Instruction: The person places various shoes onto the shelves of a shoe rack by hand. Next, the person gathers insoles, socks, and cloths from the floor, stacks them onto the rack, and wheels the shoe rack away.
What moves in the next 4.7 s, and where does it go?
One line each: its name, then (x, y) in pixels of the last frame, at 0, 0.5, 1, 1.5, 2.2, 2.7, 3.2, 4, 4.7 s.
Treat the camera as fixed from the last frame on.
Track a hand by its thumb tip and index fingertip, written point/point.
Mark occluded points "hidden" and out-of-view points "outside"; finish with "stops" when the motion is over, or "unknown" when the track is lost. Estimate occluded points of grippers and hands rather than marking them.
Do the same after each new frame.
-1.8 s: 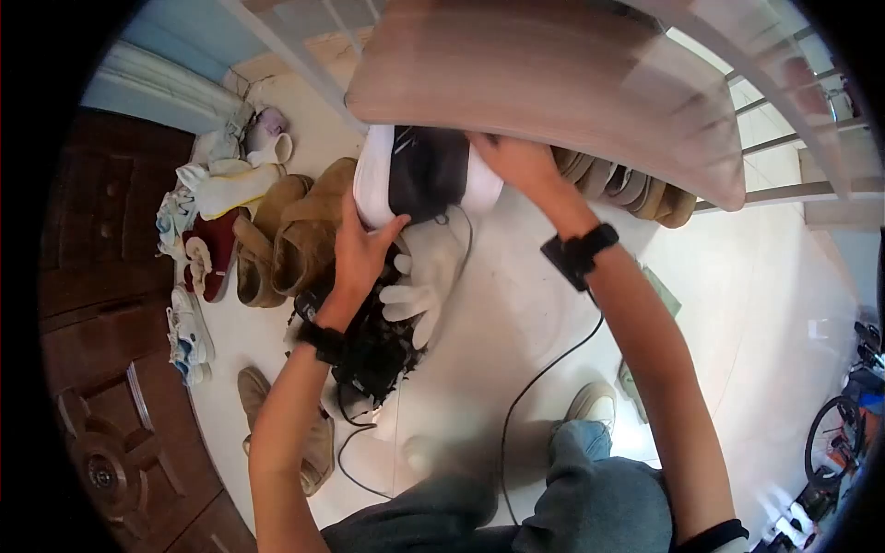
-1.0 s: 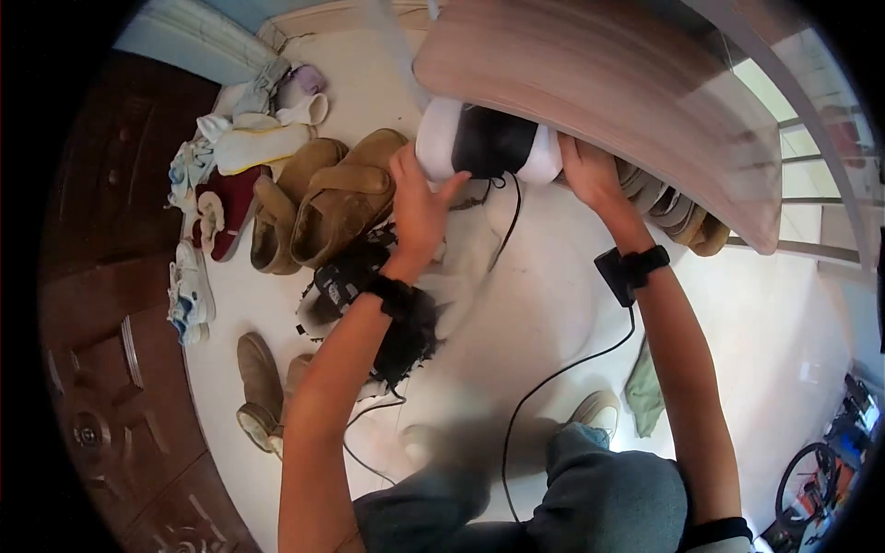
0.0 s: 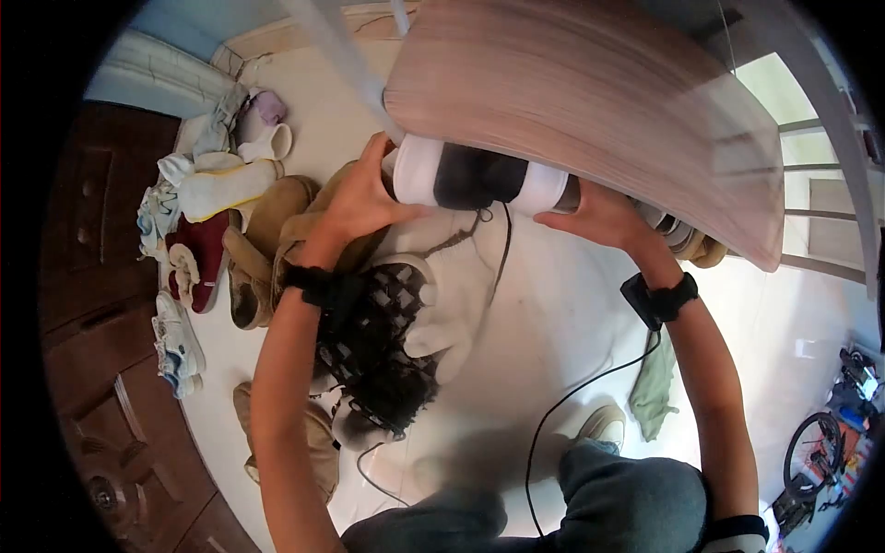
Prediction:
black and white sneaker: (478, 177) (481, 161) (483, 163) (453, 167) (470, 175) stops
pair of tan strap shoes: (279, 242) (279, 242) (279, 242) (279, 242) (279, 242) (279, 242) (279, 242) (308, 262) (333, 315)
black checkered sneaker: (373, 299) (373, 299) (373, 299) (373, 299) (373, 299) (373, 299) (373, 299) (417, 320) (488, 280)
black checkered sneaker: (386, 382) (386, 382) (386, 382) (387, 389) (390, 398) (412, 382) (433, 414) (448, 428) (448, 428)
pale gray cloth: (451, 311) (451, 311) (451, 311) (451, 311) (451, 311) (469, 322) (252, 147) (217, 131) (217, 131)
left hand: (426, 208)/(403, 139) (439, 197)/(397, 132) (475, 237)/(479, 188) (587, 150)/(565, 117) (383, 427)/(363, 382) (415, 449)/(380, 425) (383, 453)/(373, 438) (286, 314)/(260, 286) (303, 352)/(290, 328)
right hand: (543, 220)/(556, 151) (539, 197)/(555, 145) (570, 226)/(567, 186) (627, 185)/(637, 159) (584, 298)/(587, 239) (489, 350)/(459, 334) (190, 293)/(115, 233) (382, 373)/(366, 367) (489, 309)/(474, 266)

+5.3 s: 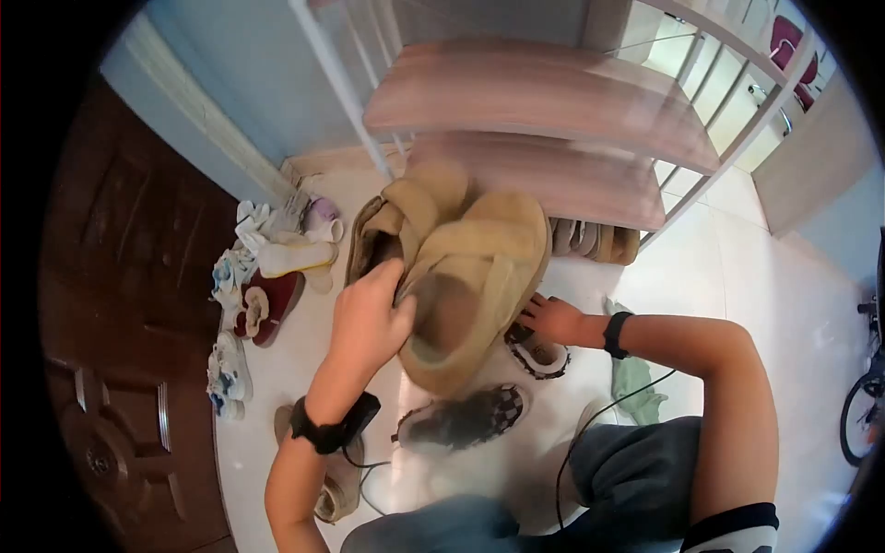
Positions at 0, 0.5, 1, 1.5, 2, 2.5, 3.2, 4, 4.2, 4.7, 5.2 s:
pair of tan strap shoes: (449, 274) (505, 186) (616, 197) (617, 184) stops
pair of tan fur-lined boots: (325, 470) (325, 470) (325, 470) (325, 470) (325, 470) (325, 470) (318, 454) (439, 268) (480, 237) (494, 183) (509, 177)
black checkered sneaker: (534, 343) (524, 322) (505, 298) (521, 334) (507, 324) (453, 362) (479, 377) (483, 386) (483, 391) (482, 375) (481, 371)
black checkered sneaker: (463, 418) (463, 418) (463, 418) (463, 418) (458, 423) (538, 390) stops
left hand: (407, 299)/(399, 277) (492, 167)/(480, 160) (626, 170)/(614, 163) (592, 243)/(597, 208) (417, 442)/(402, 429) (453, 427)/(449, 431) (315, 479)/(304, 474) (412, 267)/(403, 242) (442, 235)/(430, 214) (495, 153)/(485, 142) (503, 144)/(495, 136)
right hand: (539, 330)/(510, 315) (525, 326)/(504, 310) (518, 330)/(502, 310) (514, 327)/(502, 301) (514, 327)/(504, 289) (456, 372)/(443, 333) (505, 397)/(470, 358) (496, 395)/(464, 357) (496, 396)/(465, 359) (499, 404)/(462, 364) (503, 404)/(467, 361)

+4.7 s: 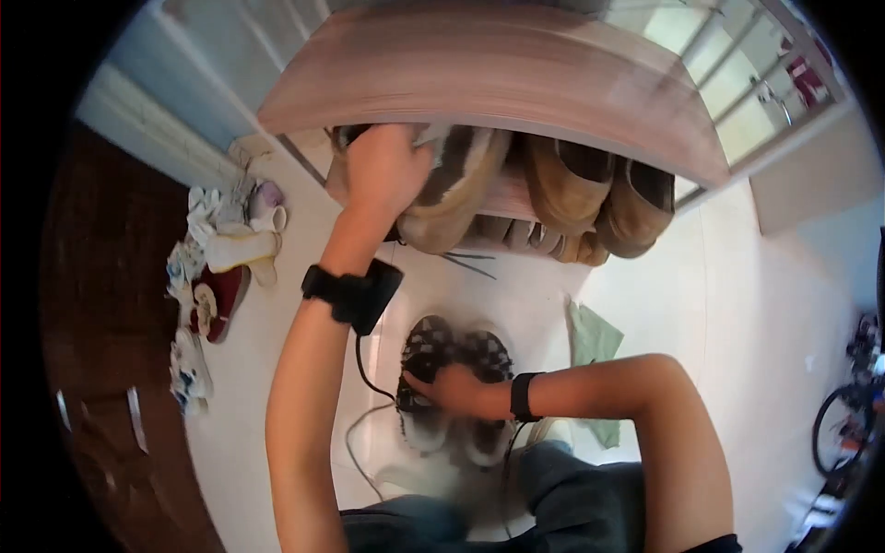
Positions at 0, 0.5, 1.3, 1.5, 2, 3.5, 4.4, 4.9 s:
pair of tan strap shoes: (600, 194) (600, 194) (600, 194) (600, 194) (582, 183) (592, 188) stops
pair of tan fur-lined boots: (429, 180) (458, 169) (442, 167) (436, 161) (443, 154) (443, 164) hidden hidden
black checkered sneaker: (426, 383) (424, 380) (424, 385) (425, 384) (425, 384) (425, 384) (422, 377) (409, 324)
black checkered sneaker: (485, 394) (485, 394) (485, 394) (485, 394) (485, 394) (485, 394) (488, 377) (473, 320)
left hand: (426, 145)/(416, 129) (440, 131)/(431, 119) (421, 194)/(395, 129) (386, 198)/(338, 152) (413, 175)/(373, 132) (373, 118)/(385, 114) (411, 403)/(398, 358) (291, 309)/(290, 296)
right hand: (444, 416)/(403, 373) (446, 417)/(407, 371) (443, 406)/(417, 366) (488, 283)/(485, 252) (573, 213)/(590, 176) (451, 182)/(467, 158) (494, 410)/(471, 363) (483, 350)/(454, 304)

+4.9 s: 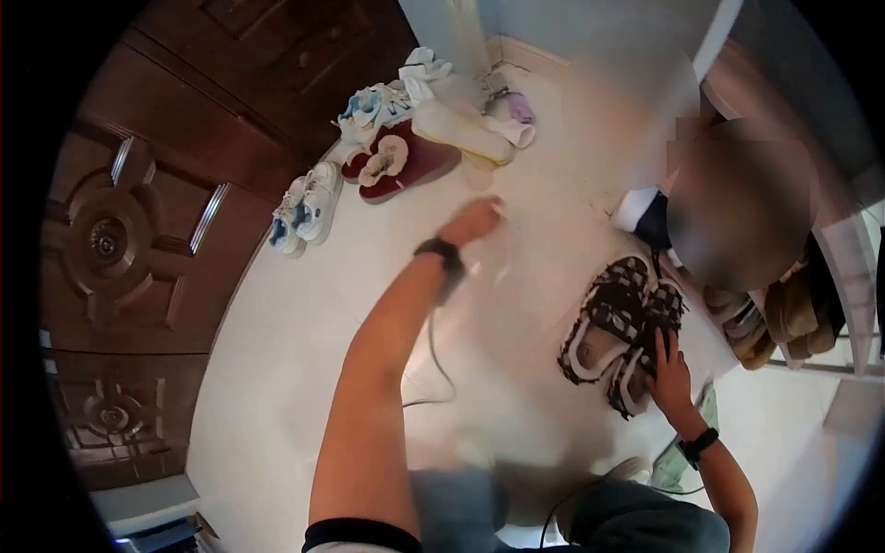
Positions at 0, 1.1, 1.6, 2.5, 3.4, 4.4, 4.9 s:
black checkered sneaker: (604, 319) (604, 319) (604, 319) (604, 319) (604, 319) (846, 356) (876, 271)
black checkered sneaker: (646, 348) (651, 345) (655, 348) (770, 414) (872, 275) hidden hidden
pair of red fur-lined slippers: (398, 162) (401, 204) (476, 316) (834, 209) (785, 107) stops
left hand: (497, 226)/(499, 213) (379, 217)/(365, 203) (423, 321)/(422, 298) (843, 154)/(839, 120) (652, 329)/(665, 295) unknown
right hand: (648, 380)/(663, 329) (647, 381)/(657, 331) (641, 378)/(661, 331) (761, 449)/(797, 403) unknown

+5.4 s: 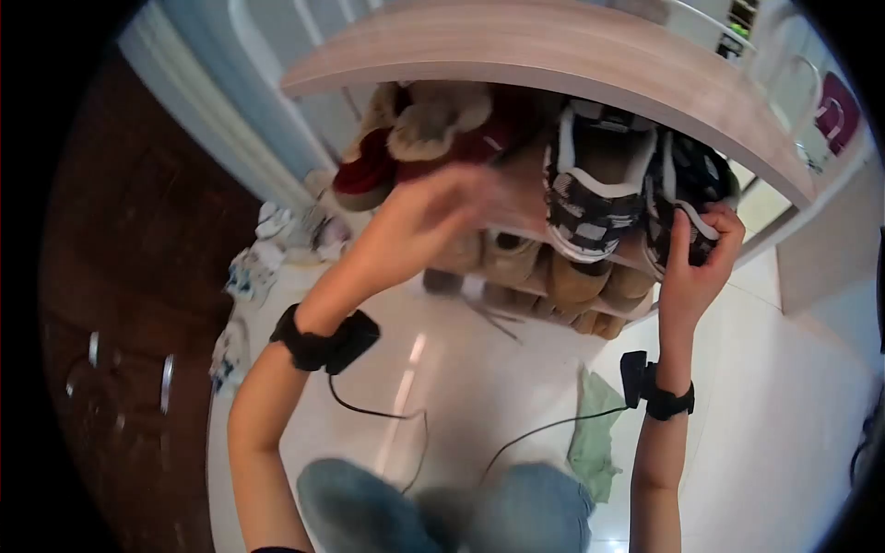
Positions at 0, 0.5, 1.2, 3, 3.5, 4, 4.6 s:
black checkered sneaker: (689, 200) (685, 220) stops
pair of white and navy sneakers: (230, 357) (230, 357) (230, 357) (238, 360) (245, 367) (256, 374) (310, 345)
pair of cream and blue chunky sneakers: (253, 272) (253, 272) (253, 272) (249, 268) (306, 315) (399, 376) (440, 366)
left hand: (466, 206)/(479, 171) (297, 393)/(294, 380) (322, 323)/(304, 311) (246, 385)/(238, 381) (245, 392)/(250, 392) (248, 385)/(249, 386) (282, 366)/(283, 352)
right hand: (682, 215)/(705, 217) (586, 315)/(603, 310) (376, 315)/(366, 300) (245, 290)/(241, 284) (316, 337)/(312, 336) (415, 413)/(409, 405) (446, 390)/(442, 375)

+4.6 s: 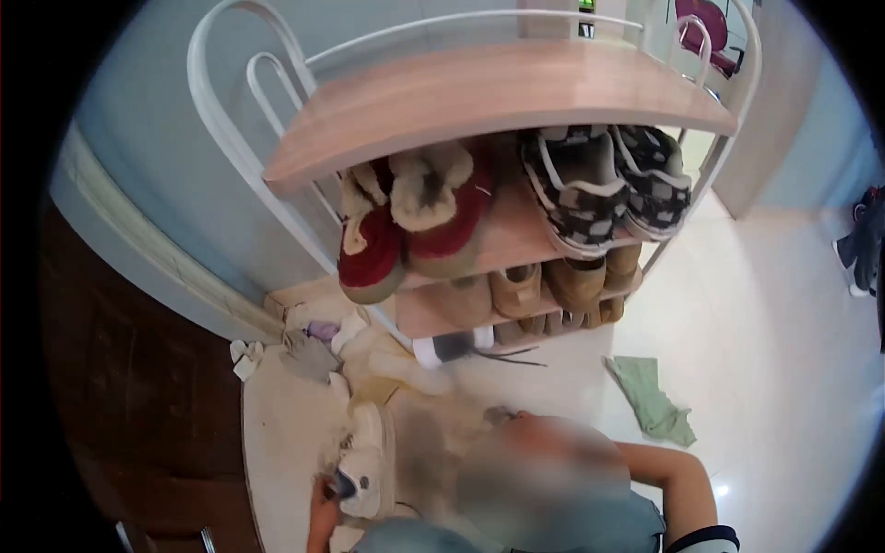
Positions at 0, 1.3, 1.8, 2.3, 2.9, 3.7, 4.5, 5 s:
pair of white and navy sneakers: (359, 463) (420, 222) (432, 65) (435, 60) (434, 49) hidden hidden hidden
pair of cream and blue chunky sneakers: (491, 422) (636, 370) (651, 76) (639, 54) (612, 49) (682, 55) hidden hidden
yellow-edged insole: (409, 371) (409, 371) (409, 371) (409, 371) (409, 371) (409, 371) (412, 382) (474, 386)
white insole: (340, 391) (340, 391) (340, 391) (340, 391) (340, 391) (340, 391) (361, 428) (377, 463)
left hand: (340, 496)/(334, 482) (143, 441)/(94, 309) (377, 10)/(365, 16) (460, 48)/outside (407, 31)/outside (408, 413)/(409, 389) (385, 450)/(389, 431) (368, 470)/(369, 460)
right hand: (511, 438)/(499, 427) (689, 413)/(696, 401) (728, 96)/(720, 92) (669, 2)/(665, 9) outside/(673, 16) (558, 448)/(547, 445) (436, 385)/(426, 371) (484, 398)/(482, 391)

